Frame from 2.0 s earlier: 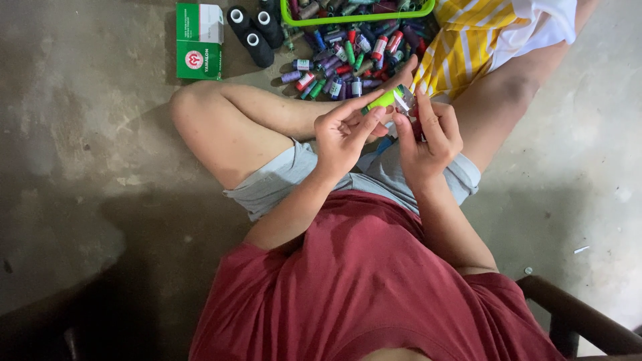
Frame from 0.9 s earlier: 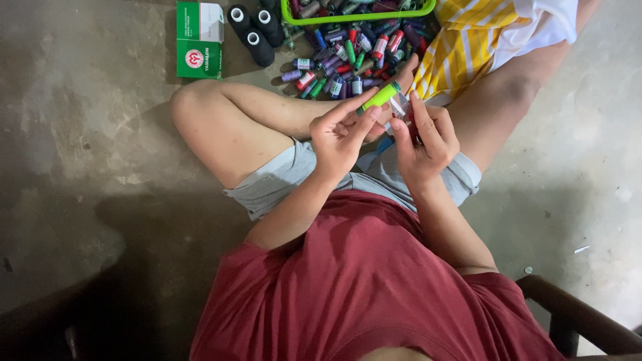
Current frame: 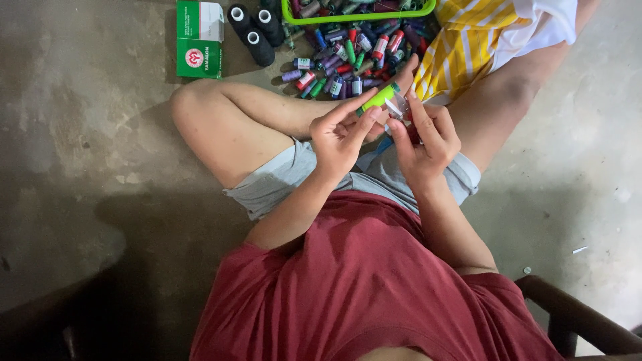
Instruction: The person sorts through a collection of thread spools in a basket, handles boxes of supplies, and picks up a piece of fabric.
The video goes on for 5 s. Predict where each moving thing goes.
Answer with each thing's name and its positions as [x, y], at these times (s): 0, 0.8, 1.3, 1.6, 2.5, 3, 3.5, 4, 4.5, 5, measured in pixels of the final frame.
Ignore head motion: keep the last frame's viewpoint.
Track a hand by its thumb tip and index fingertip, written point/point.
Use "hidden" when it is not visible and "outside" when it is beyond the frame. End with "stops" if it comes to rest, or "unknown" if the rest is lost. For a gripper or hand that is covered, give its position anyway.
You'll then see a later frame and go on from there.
small neon yellow-green thread spool: [378, 98] [356, 94] [340, 70] [327, 5] outside stops
red thread snips: [405, 118] [387, 111] [375, 80] [380, 94] [388, 60] [403, 51] [401, 61] [396, 70] stops
left hand: [377, 112]/[374, 88] [347, 88]/[345, 78] [331, 65]/[334, 65] outside/[320, 3] [330, 27]/[326, 30] [351, 50]/[348, 37] [338, 43]/[338, 34] [329, 28]/[326, 28] [336, 37]/[343, 35] [332, 37]/[333, 38]
right hand: [393, 116]/[413, 91] [396, 102]/[392, 93] [380, 86]/[379, 70] [386, 94]/[384, 84] [400, 51]/[400, 47] [419, 33]/[418, 29] [423, 45]/[422, 44] [411, 45]/[411, 43] [416, 44]/[414, 43] [417, 44]/[416, 43]

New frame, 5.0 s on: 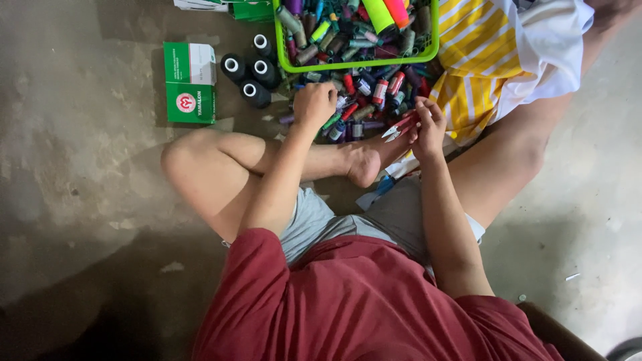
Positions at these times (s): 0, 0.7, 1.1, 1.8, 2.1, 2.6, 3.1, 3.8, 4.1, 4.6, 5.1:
red thread snips: [399, 126] [398, 125] [393, 115] [396, 126] [393, 128] [379, 130] [391, 131] [395, 138] [397, 140] [398, 137] [435, 123]
red thread spool with white label: [380, 92] [380, 92] [380, 92] [380, 92] [380, 92] [380, 92] [380, 92] [380, 92] [371, 99] [371, 119] [376, 120]
left hand: [332, 91]/[333, 90] [330, 92]/[331, 90] [338, 99]/[340, 86] [353, 100]/[354, 80] [346, 98]/[339, 91] [362, 103]/[360, 72] [342, 107]/[341, 97] [366, 112]/[362, 109] [377, 109]/[371, 81] [370, 126]/[365, 111] [348, 100]/[348, 89]
right hand: [420, 102]/[419, 99] [421, 104]/[418, 100] [407, 99]/[404, 97] [409, 99]/[405, 95] [402, 106]/[400, 98] [388, 116]/[387, 102] [396, 113]/[398, 88] [395, 122]/[396, 91] [399, 124]/[396, 99] [408, 115]/[412, 94] [457, 101]/[456, 99]

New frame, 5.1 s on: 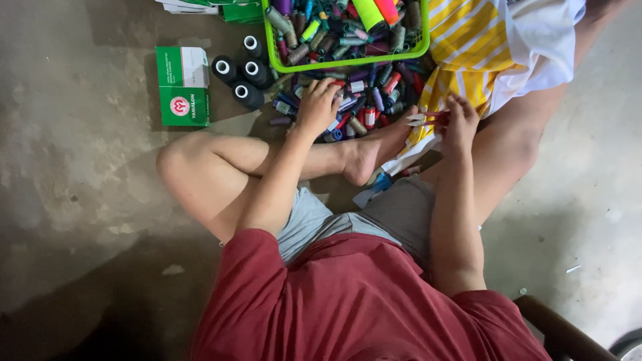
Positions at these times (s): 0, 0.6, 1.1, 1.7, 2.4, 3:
red thread snips: [428, 118] [409, 120] [452, 95] [435, 102] [398, 139] [396, 132]
left hand: [341, 99]/[340, 87] [338, 93]/[345, 80] [352, 103]/[365, 91] [372, 101]/[372, 95] [397, 86]/[393, 88] [392, 92]/[386, 86]
right hand: [449, 97]/[449, 95] [429, 100]/[425, 103] [465, 99]/[460, 104] [450, 100]/[447, 101] [401, 117]/[402, 121] [417, 99]/[418, 94]

